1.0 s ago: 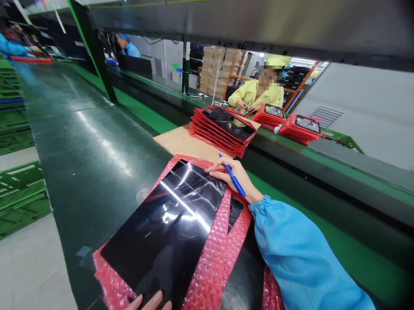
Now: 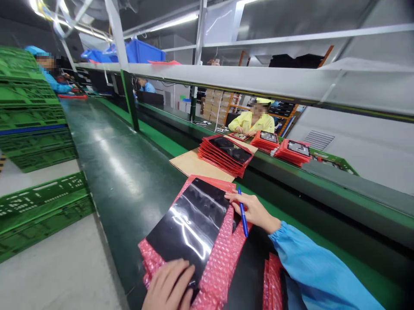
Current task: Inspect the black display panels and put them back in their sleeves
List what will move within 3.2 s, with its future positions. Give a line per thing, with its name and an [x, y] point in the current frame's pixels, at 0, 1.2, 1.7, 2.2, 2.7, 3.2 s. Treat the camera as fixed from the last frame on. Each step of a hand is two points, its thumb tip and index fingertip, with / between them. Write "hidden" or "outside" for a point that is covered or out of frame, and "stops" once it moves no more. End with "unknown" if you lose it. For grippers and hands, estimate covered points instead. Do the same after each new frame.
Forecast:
blue pen: [243, 214] hidden outside hidden hidden hidden
black display panel: [190, 228] [185, 223] [215, 253] outside stops
left hand: [180, 278]/[189, 262] [193, 194]/[195, 197] unknown
right hand: [235, 203]/[226, 200] outside outside unknown

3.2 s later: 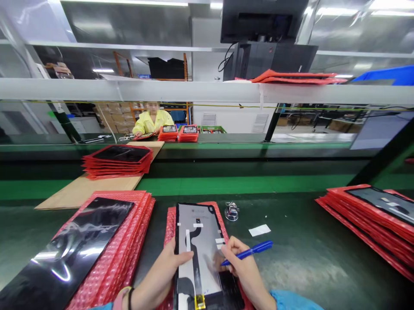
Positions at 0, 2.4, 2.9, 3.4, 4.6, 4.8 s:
blue pen: [249, 252] [260, 196] [262, 200] [264, 203] [275, 228] [274, 226]
black display panel: [202, 257] [237, 186] [212, 177] [190, 170] [182, 189] [181, 188]
right hand: [222, 244]/[230, 257] [244, 201]/[231, 165] unknown

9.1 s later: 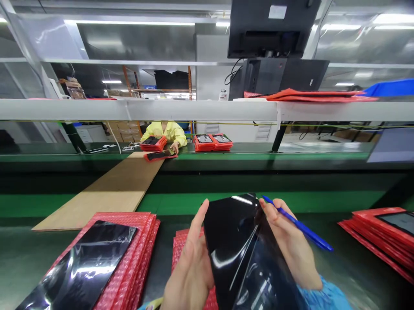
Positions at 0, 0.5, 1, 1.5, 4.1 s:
blue pen: [299, 225] [301, 229] [289, 223] [272, 240] outside
black display panel: [81, 267] [81, 267] [81, 267] [81, 267] [207, 309]
black display panel: [249, 257] [244, 266] [248, 268] [214, 293] hidden
left hand: [187, 229]/[207, 202] [194, 229]/[211, 233] [196, 223]/[212, 219] [187, 247]/[183, 236] [70, 260]/[74, 256]
right hand: [269, 214]/[278, 210] [268, 208]/[271, 209] [263, 210]/[271, 204] [254, 226]/[254, 215] outside

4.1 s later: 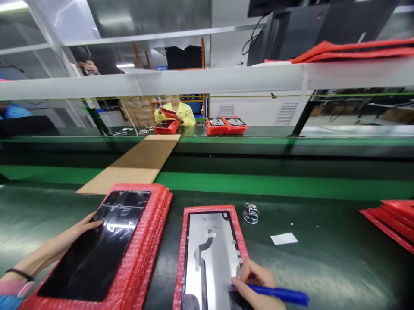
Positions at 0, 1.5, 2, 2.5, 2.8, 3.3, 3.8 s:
blue pen: [278, 294] [305, 261] [299, 245] [292, 225] [297, 225] [305, 228] [300, 226]
black display panel: [211, 261] [213, 244] [215, 217] [215, 205] [216, 203] [218, 181] [234, 203]
left hand: [105, 214]/[108, 212] [201, 216]/[194, 202] [197, 192]/[185, 174] [200, 181]/[189, 167] [198, 177]/[190, 164] [205, 197]/[210, 189] [232, 247]/[246, 244]
right hand: [230, 274]/[244, 288] [271, 232]/[255, 234] [255, 224]/[254, 228] [250, 208]/[250, 211] [256, 199]/[244, 196] [275, 201]/[267, 180] [279, 215]/[253, 191]

